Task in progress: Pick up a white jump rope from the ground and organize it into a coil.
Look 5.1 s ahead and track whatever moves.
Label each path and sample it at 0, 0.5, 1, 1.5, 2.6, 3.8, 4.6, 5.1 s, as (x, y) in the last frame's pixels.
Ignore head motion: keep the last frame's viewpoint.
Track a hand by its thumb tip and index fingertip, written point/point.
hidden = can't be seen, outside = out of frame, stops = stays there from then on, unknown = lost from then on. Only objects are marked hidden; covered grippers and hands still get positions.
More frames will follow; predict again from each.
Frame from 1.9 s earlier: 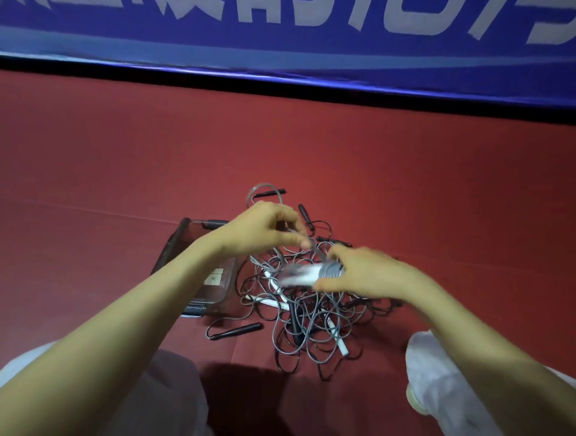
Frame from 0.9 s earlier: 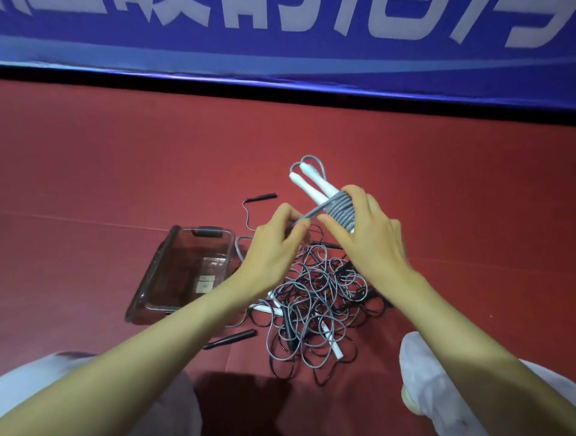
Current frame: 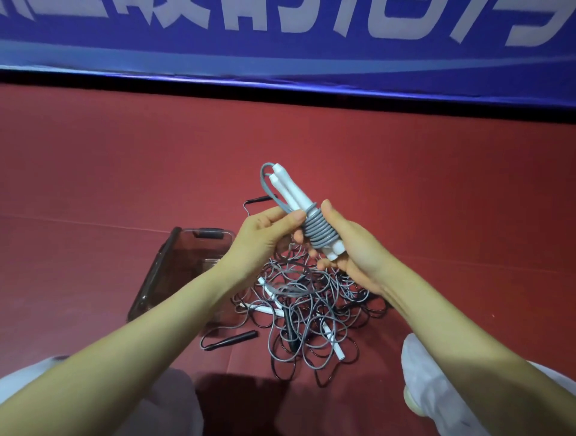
white-handled jump rope with gray cord: (311, 219) (332, 218) (315, 255) (331, 248) (319, 228) (343, 220) (322, 243) (336, 217)
left hand: (303, 212)/(311, 219) (304, 211)/(325, 221) (278, 262)/(262, 246) (297, 222)/(293, 229) (313, 248)/(312, 250) (299, 236)/(312, 248) (317, 255)/(302, 247) (313, 231)/(326, 244)
right hand: (321, 202)/(295, 222) (338, 192)/(319, 223) (309, 257)/(304, 278) (326, 254)/(338, 236) (318, 249)/(325, 216) (343, 194)/(335, 210) (309, 249)/(325, 217) (324, 228)/(344, 196)

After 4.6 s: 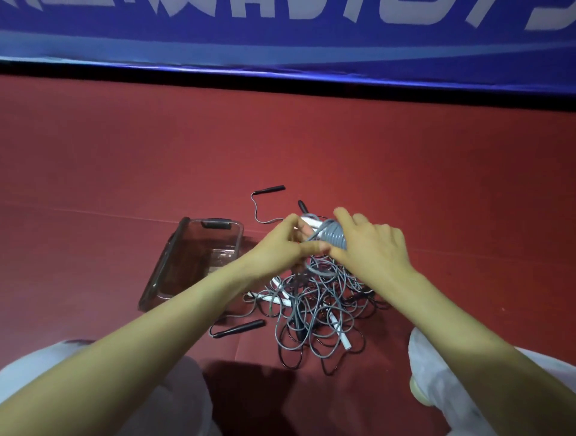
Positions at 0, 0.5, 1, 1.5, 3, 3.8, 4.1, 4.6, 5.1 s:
white-handled jump rope with gray cord: (331, 233) (346, 206) (343, 203) (329, 224) (376, 208) (370, 196) (339, 213) (364, 198) (337, 247)
left hand: (326, 244)/(311, 236) (323, 220)/(336, 233) (312, 213)/(315, 224) (315, 223)/(326, 217) (276, 215)/(278, 215) (254, 239)/(249, 238) (331, 237)/(322, 204) (315, 218)/(323, 225) (313, 234)/(315, 236)
right hand: (318, 238)/(334, 206) (334, 217)/(355, 185) (326, 212)/(353, 179) (328, 210)/(322, 221) (376, 178)/(365, 203) (370, 164)/(355, 193) (330, 183)/(334, 207) (357, 165)/(367, 184) (317, 257)/(347, 248)

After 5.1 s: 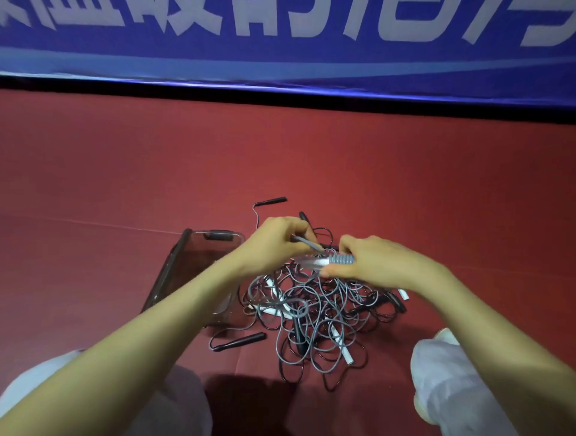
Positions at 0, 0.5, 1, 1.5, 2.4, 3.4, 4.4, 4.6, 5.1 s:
white-handled jump rope with gray cord: (337, 261) (349, 213) (342, 235) (347, 259) (338, 223) (363, 227) (346, 228) (367, 212) (332, 258)
left hand: (313, 248)/(315, 250) (329, 234)/(331, 246) (329, 235)/(337, 242) (300, 247)/(310, 250) (323, 230)/(331, 218) (298, 246)/(300, 239) (332, 239)/(328, 231) (317, 224)/(327, 238) (311, 233)/(311, 228)
right hand: (317, 271)/(347, 261) (333, 219)/(357, 199) (332, 212)/(346, 228) (329, 227)/(324, 261) (330, 216)/(344, 220) (356, 194)/(357, 223) (333, 196)/(345, 223) (358, 178)/(365, 204) (312, 255)/(309, 214)

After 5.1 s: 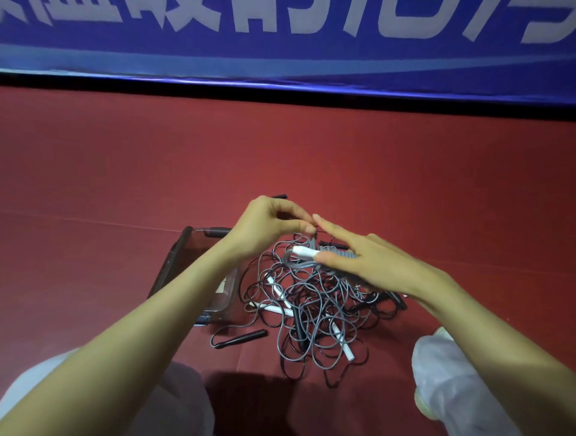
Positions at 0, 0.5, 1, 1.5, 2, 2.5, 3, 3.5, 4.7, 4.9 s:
white-handled jump rope with gray cord: (335, 254) (349, 219) (359, 235) (332, 260) (344, 221) (334, 236) (331, 238) (323, 248) (315, 255) (312, 255)
left hand: (314, 230)/(314, 225) (335, 232)/(333, 228) (329, 231)/(342, 226) (310, 245)/(309, 236) (324, 223)/(321, 211) (324, 229)/(310, 217) (320, 217)/(324, 206) (326, 224)/(331, 202) (320, 233)/(326, 218) (318, 233)/(324, 215)
right hand: (315, 251)/(312, 211) (342, 209)/(357, 164) (345, 202)/(344, 195) (310, 259)/(318, 229) (330, 217)/(348, 183) (328, 222)/(318, 204) (324, 206)/(321, 193) (335, 210)/(331, 205) (329, 215)/(329, 197) (323, 216)/(317, 198)

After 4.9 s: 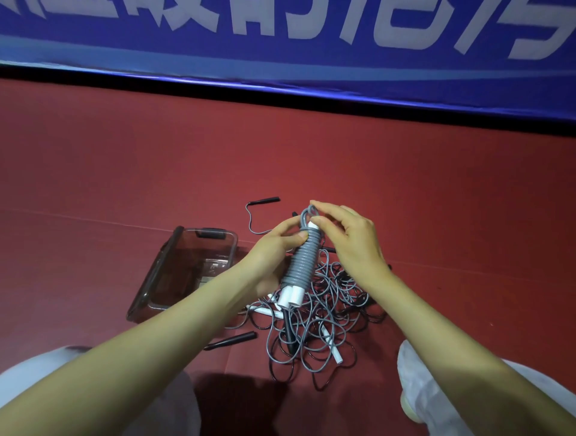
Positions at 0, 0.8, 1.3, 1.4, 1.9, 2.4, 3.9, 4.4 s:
white-handled jump rope with gray cord: (303, 257) (305, 263) (305, 268) (305, 270) (305, 272) (304, 267) (313, 282) (305, 268)
left hand: (310, 235)/(316, 218) (313, 240)/(323, 214) (311, 244)/(320, 222) (311, 245)/(322, 221) (312, 244)/(323, 219) (314, 242)/(322, 210) (316, 254)/(315, 241) (297, 262)/(298, 246)
right hand: (315, 219)/(310, 200) (317, 225)/(324, 218) (318, 230)/(319, 230) (322, 232)/(320, 232) (319, 230)/(323, 228) (321, 225)/(325, 213) (335, 215)/(332, 208) (302, 278)/(308, 248)

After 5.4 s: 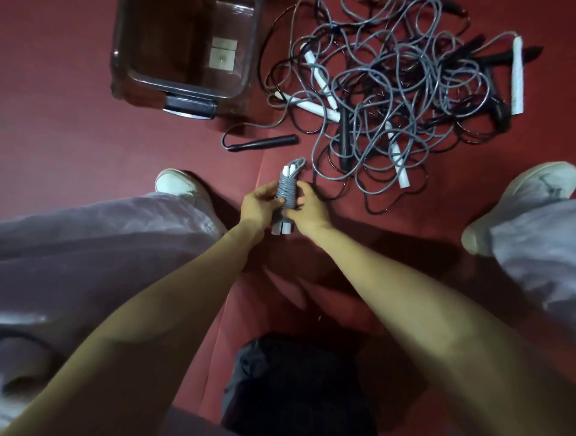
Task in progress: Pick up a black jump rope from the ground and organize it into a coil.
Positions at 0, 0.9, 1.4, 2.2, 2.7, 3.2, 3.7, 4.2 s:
black-handled jump rope with gray cord: (264, 143) (393, 94) (398, 98) outside outside (397, 123) (371, 123) (422, 95)
left hand: (280, 207)/(275, 189) (359, 127)/(356, 110) (347, 134)/(355, 116) outside/(454, 11) (415, 31)/(441, 40) (305, 153)/(311, 146) (303, 156)/(302, 136) (343, 116)/(343, 105)
right hand: (281, 215)/(294, 186) (393, 115)/(395, 101) (392, 111)/(393, 113) outside (476, 78)/(465, 92) (423, 93)/(422, 106) (406, 106)/(404, 115) (430, 94)/(427, 109)

